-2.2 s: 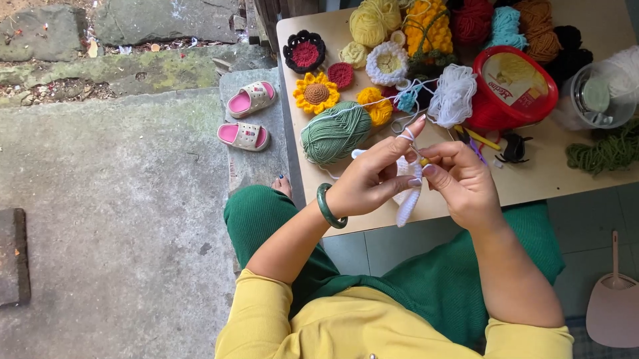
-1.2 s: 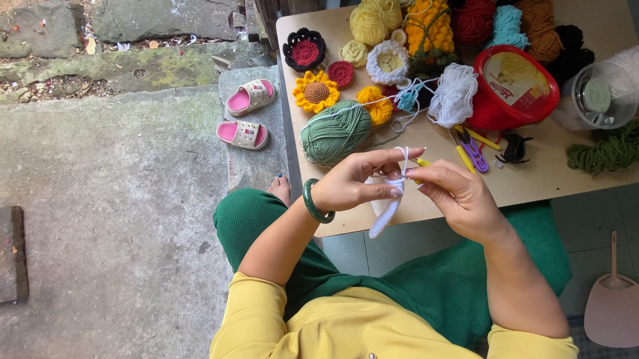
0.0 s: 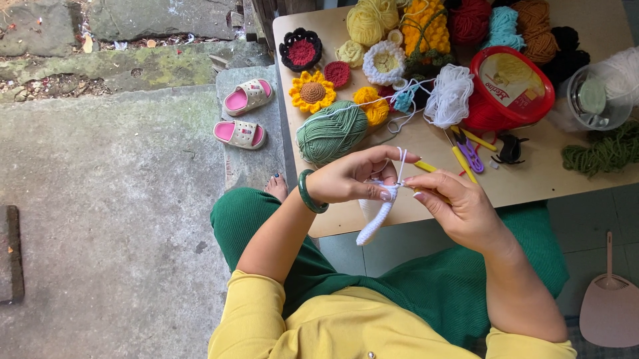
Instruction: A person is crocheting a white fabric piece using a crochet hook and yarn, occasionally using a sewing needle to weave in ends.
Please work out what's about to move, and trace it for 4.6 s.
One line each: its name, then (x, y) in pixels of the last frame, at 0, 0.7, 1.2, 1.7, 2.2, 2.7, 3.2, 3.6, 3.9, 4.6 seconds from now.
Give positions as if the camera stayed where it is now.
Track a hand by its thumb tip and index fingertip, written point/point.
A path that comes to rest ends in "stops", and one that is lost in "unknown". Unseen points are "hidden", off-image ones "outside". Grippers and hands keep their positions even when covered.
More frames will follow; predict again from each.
white crocheted fabric piece: (376, 213) (379, 218) (387, 214) (392, 208) (397, 201) (402, 200) (385, 204) (372, 204) (374, 208) (393, 205)
yellow-handled crochet hook: (415, 188) (417, 200) (423, 192) (420, 190) (414, 183) (421, 179) (431, 178) (430, 186) (421, 188) (424, 175)
left hand: (393, 199)/(418, 156) (389, 204)/(410, 173) (392, 192)/(404, 162) (395, 188)/(401, 156) (405, 182)/(414, 155) (411, 177)/(410, 131) (398, 181)/(410, 136) (392, 185)/(414, 156) (394, 189)/(417, 164) (406, 178)/(419, 150)
right hand: (418, 191)/(406, 180) (426, 202)/(400, 195) (420, 196)/(400, 184) (416, 193)/(400, 181) (411, 186)/(405, 168) (419, 177)/(416, 163) (425, 181)/(417, 172) (428, 190)/(416, 181) (427, 194)/(413, 181) (429, 178)/(427, 159)

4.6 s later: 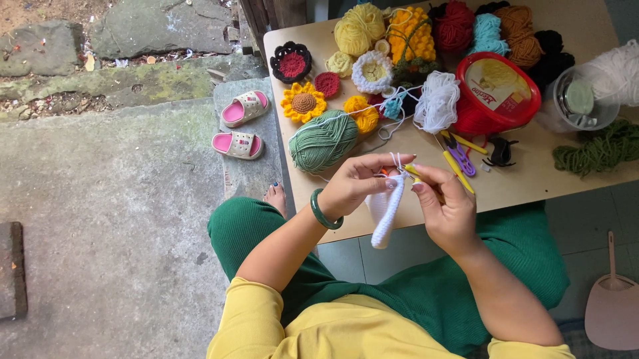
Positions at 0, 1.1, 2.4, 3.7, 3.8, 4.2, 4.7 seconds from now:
white crocheted fabric piece: (385, 211) (354, 212) (372, 221) (381, 217) (384, 217) (389, 218) (381, 224)
yellow-handled crochet hook: (415, 181) (413, 188) (422, 198) (421, 200) (417, 199) (410, 199) (415, 202)
left hand: (397, 184)/(409, 156) (374, 187)/(405, 171) (385, 203)/(401, 186) (386, 199)/(399, 183) (385, 198)/(398, 180) (387, 197)/(399, 179) (385, 203)/(398, 186)
right hand: (420, 183)/(418, 165) (420, 192)/(415, 186) (420, 202)/(398, 196) (418, 205)/(395, 195) (418, 203)/(395, 194) (412, 202)/(392, 192) (417, 208)/(396, 201)

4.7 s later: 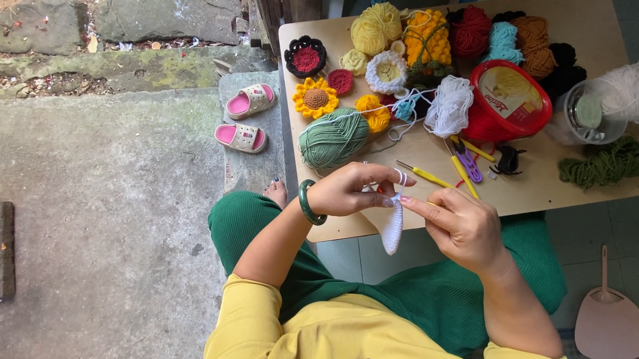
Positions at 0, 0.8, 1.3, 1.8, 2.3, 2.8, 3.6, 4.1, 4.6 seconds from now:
white crocheted fabric piece: (390, 223) (401, 215) (407, 213) (416, 210) (397, 210) (393, 221) (389, 215) (378, 215) (370, 218)
yellow-handled crochet hook: (425, 203) (420, 198) (420, 190) (426, 184) (434, 180) (426, 197) (432, 188) (424, 190) (424, 191)
left hand: (396, 203)/(411, 186) (397, 197)/(409, 176) (406, 187)/(413, 182) (415, 183)/(415, 136) (406, 192)/(410, 137) (411, 202)/(432, 159) (404, 191)/(418, 148) (395, 191)/(416, 156) (389, 189)/(414, 163)
right hand: (426, 209)/(406, 201) (417, 201)/(400, 191) (414, 192)/(405, 177) (426, 187)/(425, 178) (433, 189)/(420, 178) (429, 201)/(413, 181) (431, 192)/(430, 176) (431, 196)/(429, 189) (432, 196)/(427, 189)

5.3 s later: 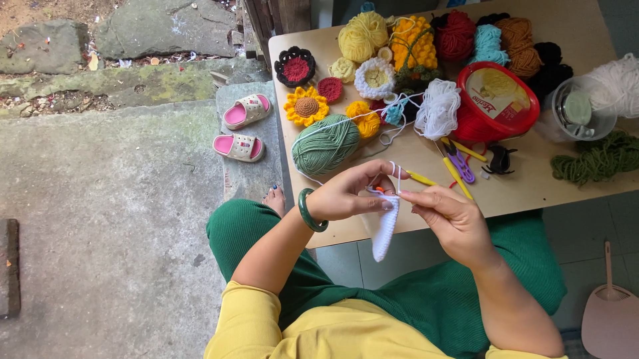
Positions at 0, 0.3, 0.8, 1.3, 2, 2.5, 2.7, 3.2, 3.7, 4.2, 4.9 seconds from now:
white crocheted fabric piece: (382, 225) (381, 227) (383, 221) (394, 212) (400, 209) (401, 212) (402, 212) (395, 214) (393, 217) (395, 214) (399, 219)
yellow-handled crochet hook: (411, 200) (413, 207) (421, 205) (415, 199) (415, 197) (413, 198) (414, 197) (412, 198) (415, 204) (424, 210) (416, 206)
left hand: (390, 207)/(406, 177) (387, 209)/(403, 181) (387, 207)/(397, 178) (392, 194)/(394, 165) (395, 195)/(396, 163) (396, 197)/(397, 164) (395, 194)/(397, 163) (387, 196)/(392, 163) (390, 200)/(396, 168) (392, 200)/(396, 170) (395, 201)/(399, 172)

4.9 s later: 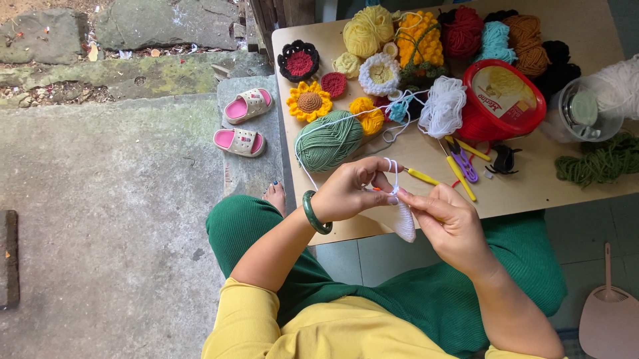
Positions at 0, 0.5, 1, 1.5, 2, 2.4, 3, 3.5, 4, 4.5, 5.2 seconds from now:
white crocheted fabric piece: (401, 218) (398, 222) (399, 222) (406, 219) (406, 221) (405, 220) (383, 227) (404, 221) (380, 224) (368, 226) (364, 223)
yellow-handled crochet hook: (418, 206) (420, 209) (419, 209) (414, 205) (420, 201) (428, 195) (430, 208) (422, 206) (421, 194) (415, 197) (414, 201)
left hand: (398, 201)/(402, 171) (397, 203)/(404, 174) (396, 205)/(403, 173) (406, 204)/(416, 168) (410, 193)/(405, 143) (405, 198)/(402, 145) (392, 203)/(402, 161) (406, 193)/(417, 157) (396, 199)/(413, 153) (387, 200)/(410, 168) (381, 200)/(409, 172)
right hand: (414, 208)/(399, 194) (419, 210)/(401, 193) (414, 210)/(400, 196) (411, 207)/(402, 187) (424, 199)/(421, 182) (425, 197)/(428, 185) (424, 206)/(414, 197) (419, 193)/(411, 167) (425, 201)/(423, 189) (423, 203)/(419, 197) (425, 204)/(421, 201)

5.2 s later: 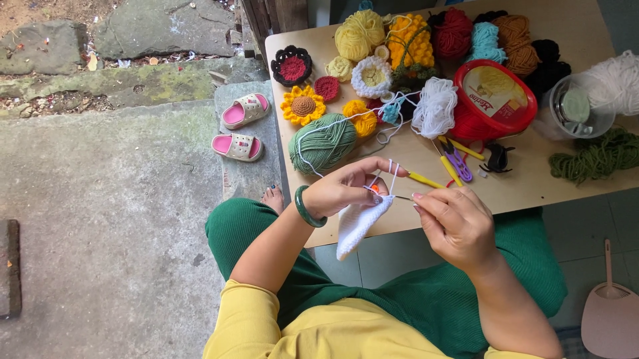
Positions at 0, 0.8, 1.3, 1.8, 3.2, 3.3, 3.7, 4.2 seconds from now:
white crocheted fabric piece: (359, 222) (377, 232) (380, 228) (395, 218) (398, 211) (393, 212) (392, 209) (372, 219)
yellow-handled crochet hook: (408, 199) (411, 205) (420, 208) (417, 203) (414, 209) (410, 210) (416, 194) (417, 194)
left hand: (377, 199)/(403, 171) (385, 212)/(405, 177) (385, 213)/(396, 181) (391, 201)/(396, 171) (396, 185)/(398, 158) (396, 186)/(394, 152) (388, 188)/(383, 143) (378, 192)/(383, 152)
right hand: (419, 202)/(415, 199) (417, 207)/(399, 200) (422, 215)/(402, 208) (418, 206)/(399, 195) (410, 195)/(410, 175) (410, 196)/(413, 175) (409, 191)/(407, 177) (412, 199)/(404, 197)

